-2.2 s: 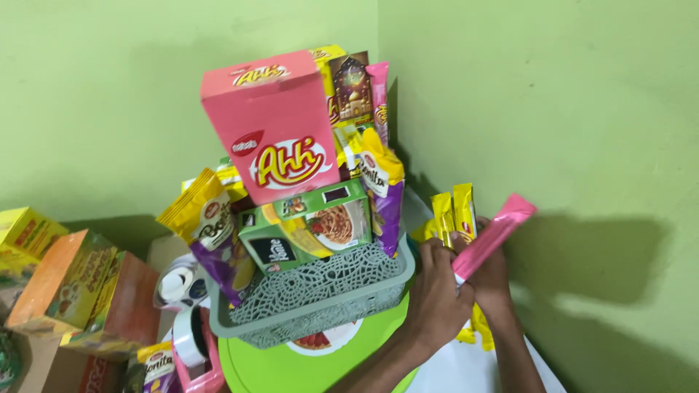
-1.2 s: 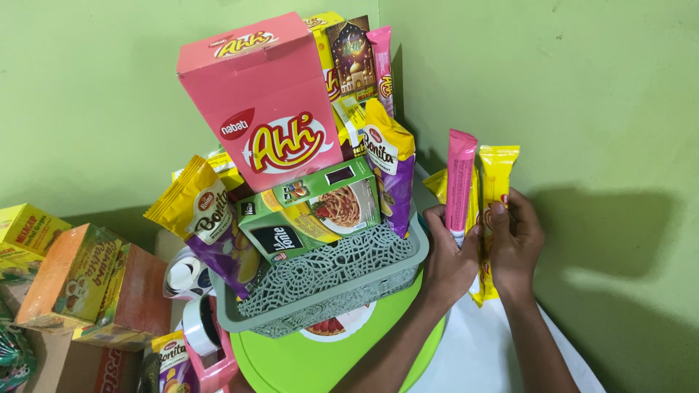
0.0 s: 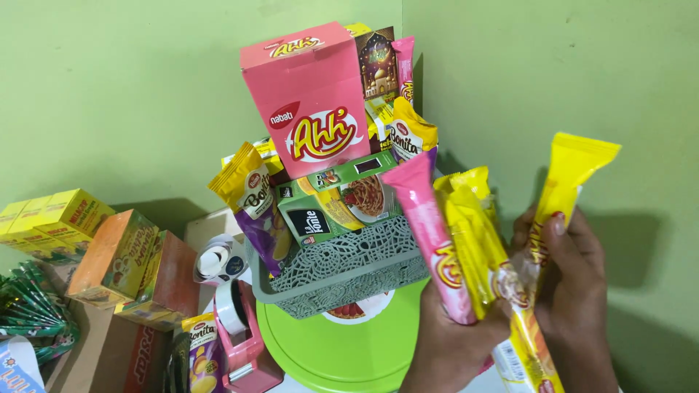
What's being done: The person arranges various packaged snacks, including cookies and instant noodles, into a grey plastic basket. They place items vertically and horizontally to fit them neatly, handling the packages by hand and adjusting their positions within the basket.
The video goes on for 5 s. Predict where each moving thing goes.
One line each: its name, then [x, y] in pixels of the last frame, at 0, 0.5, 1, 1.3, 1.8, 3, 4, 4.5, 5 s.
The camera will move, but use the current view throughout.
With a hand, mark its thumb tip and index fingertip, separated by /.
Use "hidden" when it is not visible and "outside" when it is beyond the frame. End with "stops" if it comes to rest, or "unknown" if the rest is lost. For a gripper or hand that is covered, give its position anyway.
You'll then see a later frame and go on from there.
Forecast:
pink Ahh snack stick: [437, 246] [434, 249] [444, 250] [439, 253] [437, 261] [370, 226] [344, 250] stops
yellow Ahh snack stick: [552, 218] [542, 223] [559, 213] [555, 221] [602, 221] [517, 205] [446, 219] [413, 229] [417, 240]
bunch of yellow snack sticks: [494, 278] [493, 286] [496, 288] [491, 289] [490, 299] [417, 206] stops
left hand: [512, 300]/[506, 278] [502, 305]/[490, 272] [509, 310]/[500, 277] [501, 312]/[501, 278] [499, 314]/[504, 282] [360, 253]/[381, 244] [288, 270]/[287, 246] [295, 272]/[311, 264] [286, 280]/[311, 263]
right hand: [550, 224]/[535, 219] [553, 196]/[525, 209] [576, 184]/[547, 197] [569, 174]/[540, 193] [614, 210]/[579, 217] [473, 201]/[494, 209] [419, 241]/[423, 221] [431, 235]/[416, 227] [424, 253]/[394, 235]

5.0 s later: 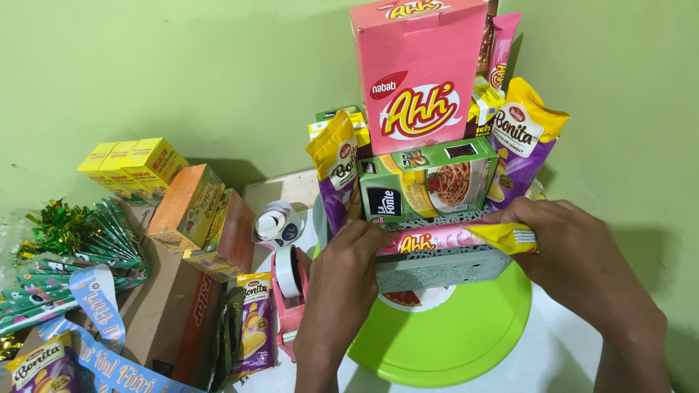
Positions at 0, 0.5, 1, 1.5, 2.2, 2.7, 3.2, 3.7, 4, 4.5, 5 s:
yellow Ahh snack stick: [507, 237] [537, 224] [521, 233] [498, 240] [438, 228] [454, 192] [433, 204] [435, 210] [431, 222] [426, 222] [423, 224]
left hand: [362, 256]/[389, 243] [363, 253]/[387, 245] [371, 253]/[389, 250] [367, 249]/[378, 235] [404, 255]/[355, 191] [404, 261]/[415, 236] [400, 256]/[414, 234] [394, 251]/[411, 240] [386, 266]/[412, 239] [385, 267]/[410, 243] [381, 293]/[403, 251]
right hand: [513, 252]/[482, 228] [532, 244]/[515, 218] [522, 254]/[502, 230] [505, 277]/[521, 234] [484, 270]/[482, 234] [523, 217]/[501, 169] [486, 220]/[470, 192] [490, 223]/[472, 196] [475, 225]/[459, 206] [469, 227]/[456, 206] [472, 224]/[450, 206]

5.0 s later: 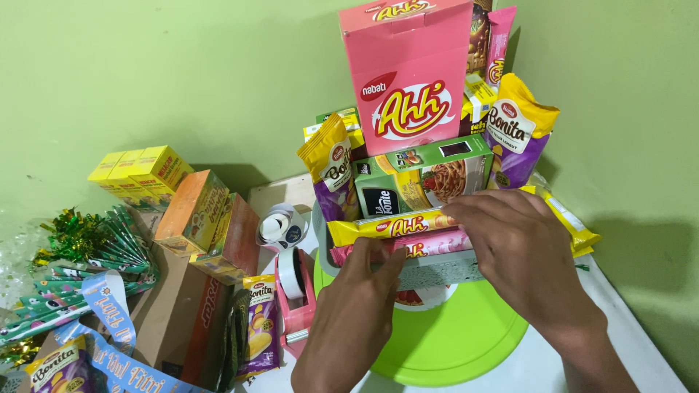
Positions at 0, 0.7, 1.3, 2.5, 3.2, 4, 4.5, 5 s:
bunch of yellow snack sticks: [568, 222] [568, 222] [568, 222] [568, 222] [568, 222] [562, 223] [555, 241] [539, 236]
left hand: [379, 295]/[400, 252] [403, 278]/[402, 246] [402, 284]/[400, 244] [365, 253]/[389, 241] [345, 243]/[355, 236] [386, 256]/[399, 221] [384, 256]/[395, 222] [483, 333]/[491, 320]
right hand: [468, 223]/[446, 206] [467, 224]/[439, 202] [459, 231]/[436, 216] [613, 194]/[576, 204] [564, 212]/[559, 199] [568, 219]/[574, 198] [559, 223]/[570, 221] [537, 209]/[562, 210]

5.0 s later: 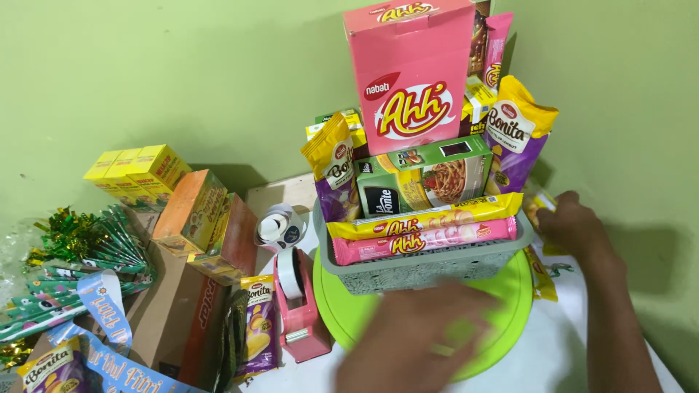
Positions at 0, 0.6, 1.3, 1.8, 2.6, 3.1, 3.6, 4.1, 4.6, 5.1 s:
bunch of yellow snack sticks: [541, 235] [542, 195] [560, 188] [569, 192] [568, 201] [561, 202] [571, 207] [571, 215] [551, 222] [589, 225]
yellow Ahh snack stick: hidden [550, 172] [562, 149] [549, 160] [555, 156] [554, 159] [551, 161] [542, 166] [576, 140] [623, 119]
left hand: [489, 329]/[496, 316] [576, 247]/[549, 216] [570, 172]/[516, 152] [543, 180]/[512, 162] [552, 187]/[534, 163] [547, 191]/[539, 164] [553, 200]/[540, 164] [539, 202]/[535, 189] [527, 215]/[534, 195] [610, 311]/[582, 278]
right hand: [535, 210]/[560, 212] [550, 206]/[575, 191] [570, 183]/[579, 184] [560, 202]/[563, 187] [573, 192]/[572, 168] [584, 195]/[567, 159] [559, 200]/[569, 184] [560, 196]/[554, 172] [625, 178]/[588, 146] [625, 163]/[624, 127]

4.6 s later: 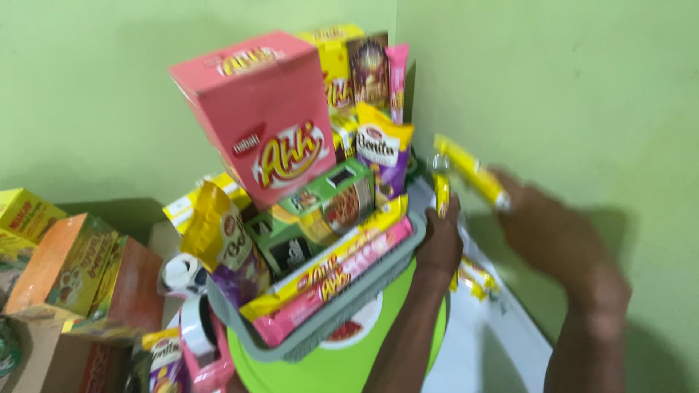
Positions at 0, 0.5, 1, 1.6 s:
bunch of yellow snack sticks: [459, 251] [468, 292] stops
yellow Ahh snack stick: [473, 172] [504, 159] [494, 222] [481, 250]
left hand: [446, 232]/[452, 212] [513, 332]/[491, 298] [444, 189]/[457, 177] [464, 256]/[459, 253]
right hand: [514, 209]/[484, 177] [509, 202]/[506, 166] [509, 253]/[495, 223] [474, 238]/[465, 235]

